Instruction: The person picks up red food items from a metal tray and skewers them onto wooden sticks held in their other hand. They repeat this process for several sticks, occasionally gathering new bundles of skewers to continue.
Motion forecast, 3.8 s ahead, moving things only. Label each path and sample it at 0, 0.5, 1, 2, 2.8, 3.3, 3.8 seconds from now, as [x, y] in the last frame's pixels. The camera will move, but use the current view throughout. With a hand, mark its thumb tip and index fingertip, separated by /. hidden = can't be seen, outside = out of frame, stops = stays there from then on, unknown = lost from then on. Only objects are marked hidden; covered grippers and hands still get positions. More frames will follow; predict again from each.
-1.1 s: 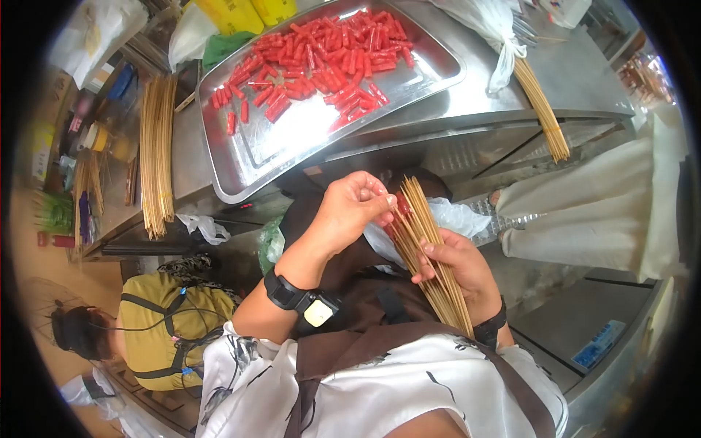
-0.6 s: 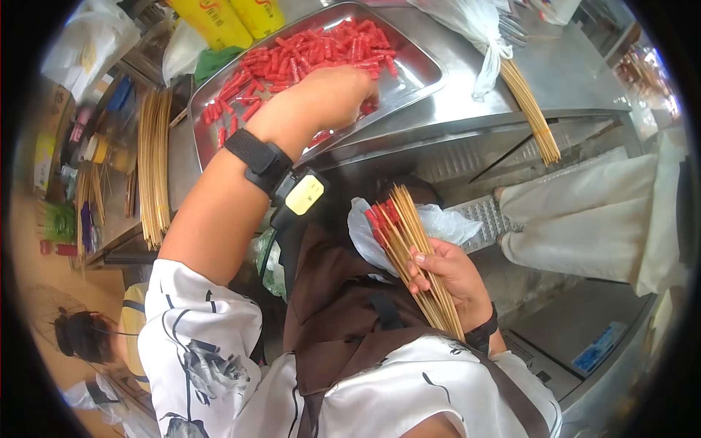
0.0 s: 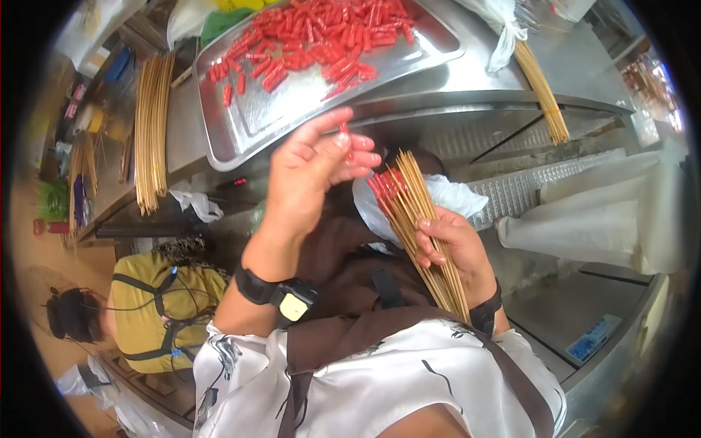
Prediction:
small red sausage: [346, 142] [361, 162] [365, 159] [375, 174] [389, 181] hidden hidden
left hand: [344, 133]/[347, 110] [359, 156]/[362, 143] [368, 159]/[369, 145] [378, 175]/[380, 163] [389, 167]/[390, 162] [336, 85]/[330, 79] [312, 87]/[318, 71]
right hand: [424, 219]/[417, 223] [411, 227]/[408, 227] [412, 219]/[406, 219] [414, 223]/[403, 214] [420, 225]/[408, 220] [427, 219]/[420, 216] [422, 222]/[415, 222]

